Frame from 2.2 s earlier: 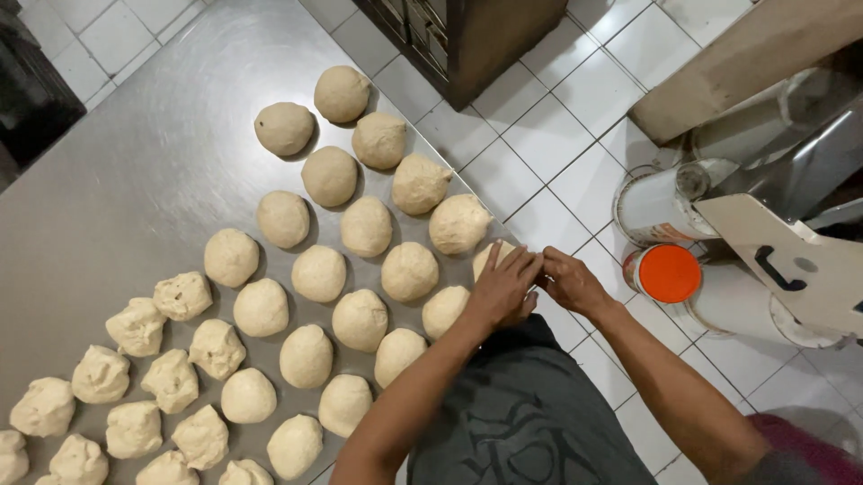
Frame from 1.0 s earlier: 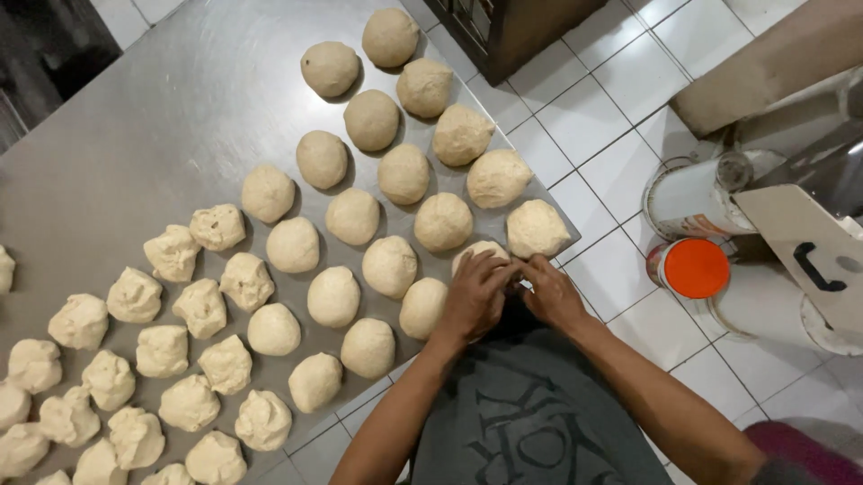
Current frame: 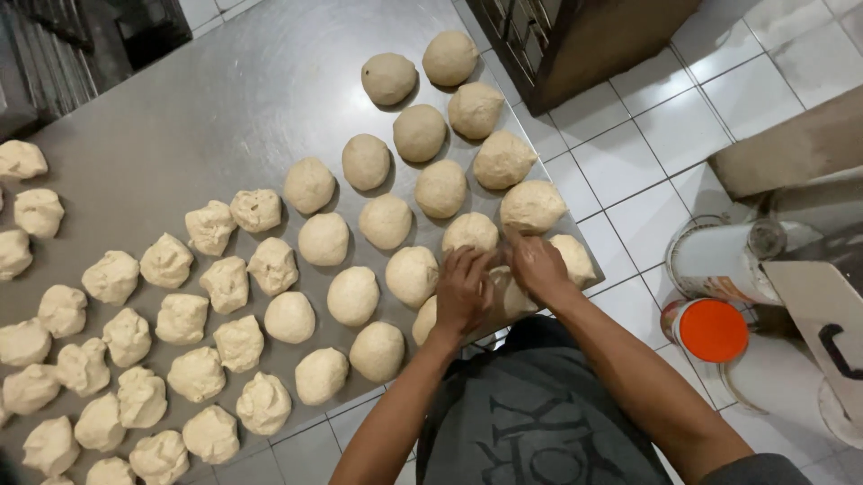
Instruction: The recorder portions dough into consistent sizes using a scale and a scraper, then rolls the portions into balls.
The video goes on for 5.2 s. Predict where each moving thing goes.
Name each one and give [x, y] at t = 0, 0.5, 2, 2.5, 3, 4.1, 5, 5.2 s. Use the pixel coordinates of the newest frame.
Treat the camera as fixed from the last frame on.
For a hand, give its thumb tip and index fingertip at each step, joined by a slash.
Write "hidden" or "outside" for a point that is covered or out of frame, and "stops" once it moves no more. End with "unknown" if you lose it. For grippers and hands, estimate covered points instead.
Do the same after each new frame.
small lump of dough scraps: hidden [549, 235] [455, 121] hidden hidden [441, 91] [392, 142] [382, 151]
left hand: [486, 275]/[490, 251] [507, 260]/[515, 246] [464, 189]/[459, 184] [444, 142]/[440, 109] [454, 139]/[445, 141] [425, 94]/[397, 51] [386, 171]/[358, 133] [385, 166]/[373, 151]
right hand: [511, 250]/[507, 233] [541, 235]/[545, 247] [445, 130]/[457, 131] [454, 127]/[463, 138] [448, 65]/[460, 85] [433, 70]/[441, 96] [382, 157]/[385, 150] [387, 152]/[376, 152]

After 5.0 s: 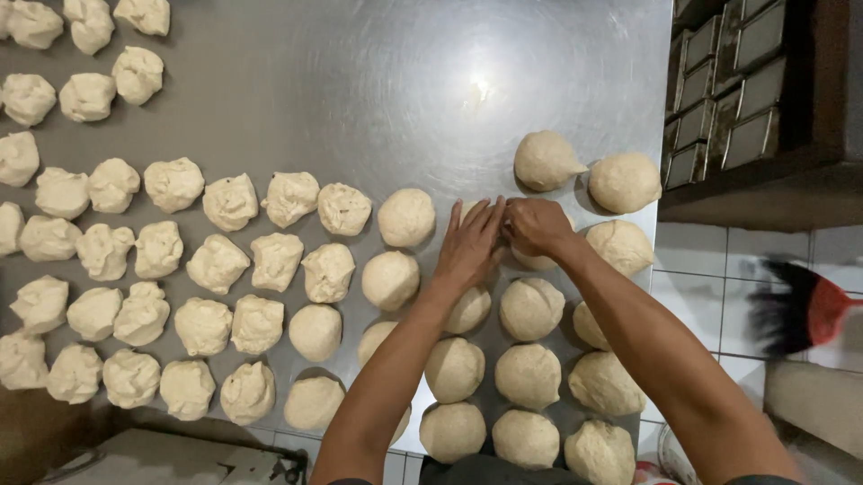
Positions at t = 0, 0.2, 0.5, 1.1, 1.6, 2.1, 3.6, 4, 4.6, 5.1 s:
small lump of dough scraps: [529, 228] [512, 228] [573, 239] [567, 284] [562, 322] hidden hidden [512, 473] [450, 455] [403, 441]
left hand: [503, 250]/[502, 199] [504, 240]/[502, 218] [507, 235]/[506, 223] [483, 288]/[501, 259] [487, 312]/[500, 300] [477, 389]/[496, 360] [464, 459]/[496, 443] [483, 439]/[499, 436] [372, 419]/[392, 416] [382, 433]/[399, 424]
right hand: [506, 228]/[512, 220] [517, 233]/[505, 223] [572, 231]/[563, 241] [498, 294]/[502, 297] [553, 325]/[552, 334] [501, 383]/[507, 383] [486, 430]/[494, 419] [512, 478]/[512, 478] [381, 441]/[393, 432] [404, 443]/[401, 450]

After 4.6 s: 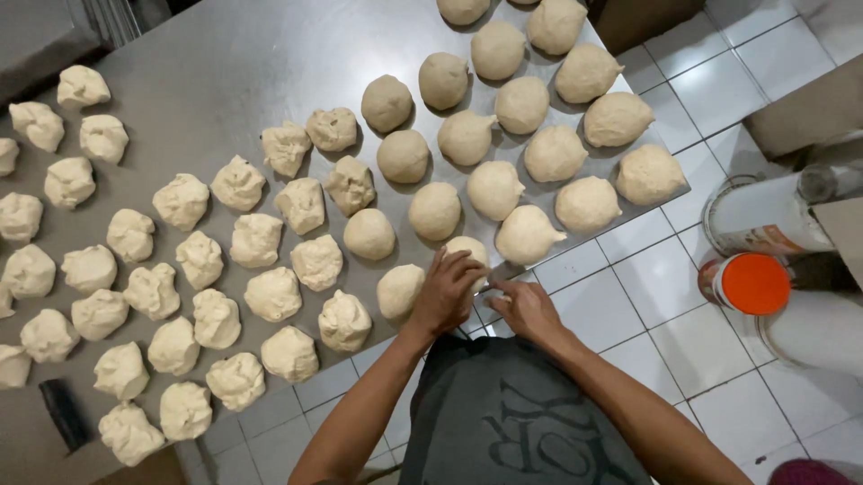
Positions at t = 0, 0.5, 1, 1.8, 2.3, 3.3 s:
small lump of dough scraps: [548, 274] [505, 294] [507, 250] [510, 170] hidden hidden
left hand: [469, 287]/[482, 267] [484, 299]/[492, 281] [438, 234]/[437, 207] [454, 220]/[461, 202] [441, 209]/[435, 180] [401, 126]/[395, 84]
right hand: [488, 303]/[492, 295] [506, 292]/[508, 305] [457, 219]/[463, 208] [506, 153]/[503, 171] [435, 165]/[432, 148] [420, 110]/[418, 114]

